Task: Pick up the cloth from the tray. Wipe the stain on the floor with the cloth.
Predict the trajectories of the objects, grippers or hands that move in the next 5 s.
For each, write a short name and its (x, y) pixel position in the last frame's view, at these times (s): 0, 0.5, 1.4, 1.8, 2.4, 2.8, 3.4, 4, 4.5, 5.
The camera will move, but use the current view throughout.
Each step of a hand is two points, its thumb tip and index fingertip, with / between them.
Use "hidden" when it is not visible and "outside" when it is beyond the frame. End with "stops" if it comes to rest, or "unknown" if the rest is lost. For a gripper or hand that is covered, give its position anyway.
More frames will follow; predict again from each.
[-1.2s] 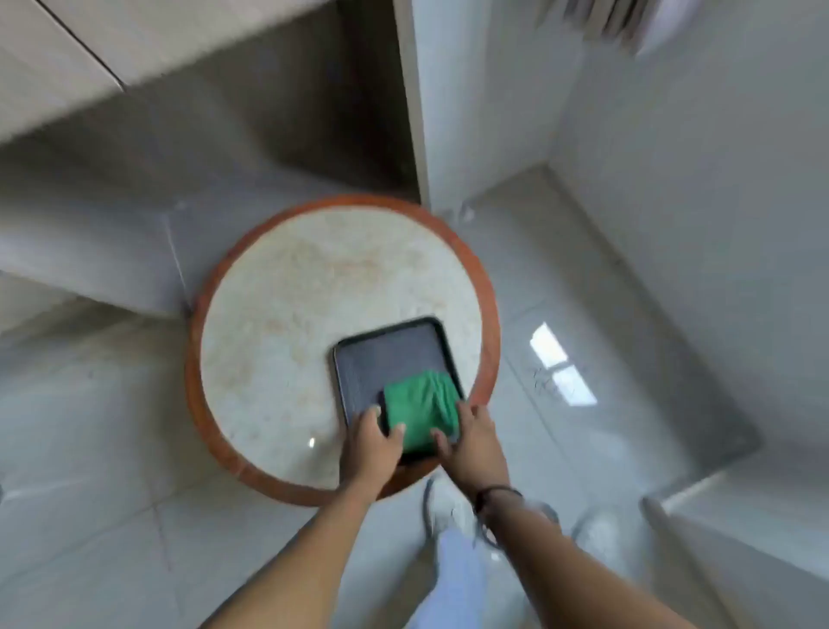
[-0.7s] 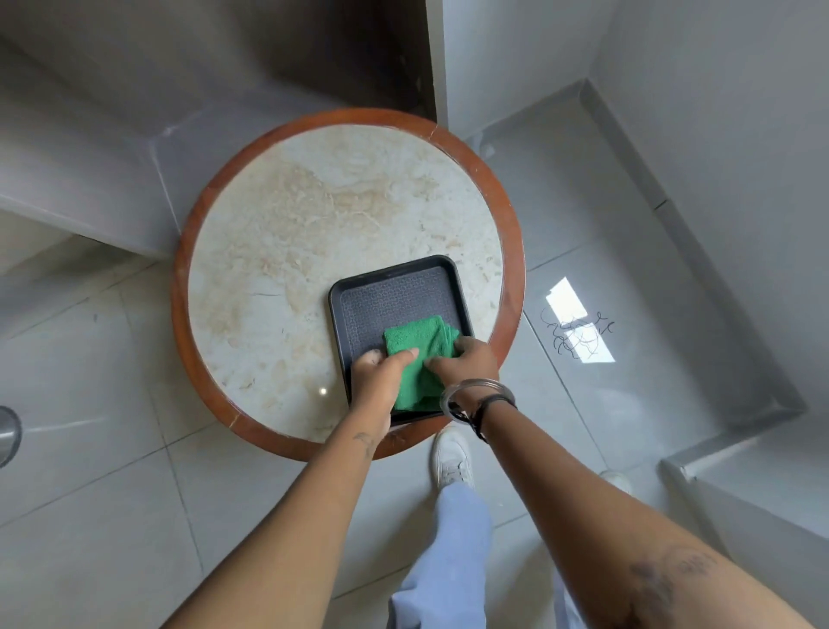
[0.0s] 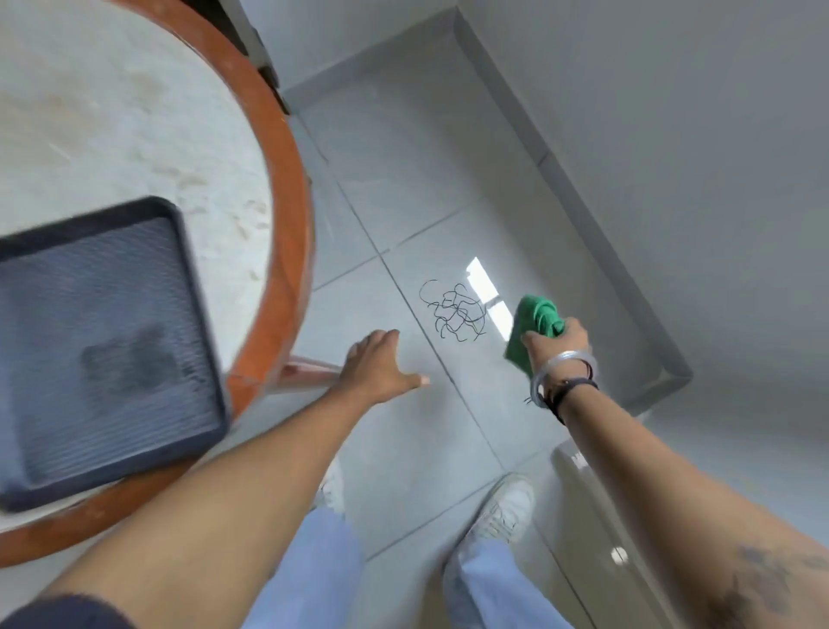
green cloth: (532, 331) (463, 337) (476, 345) (476, 323) (488, 279) (508, 278) (420, 291) (431, 275) (445, 267) (465, 307)
left hand: (429, 379)/(394, 334) (412, 378)/(394, 315) stops
right hand: (528, 342)/(541, 334) (436, 374)/(454, 344) (468, 372)/(475, 346) (468, 347)/(473, 325) (451, 295)/(476, 283) (474, 288)/(501, 278) (412, 320)/(418, 296) (416, 310)/(425, 284) (422, 297)/(438, 271) (449, 335)/(458, 309)

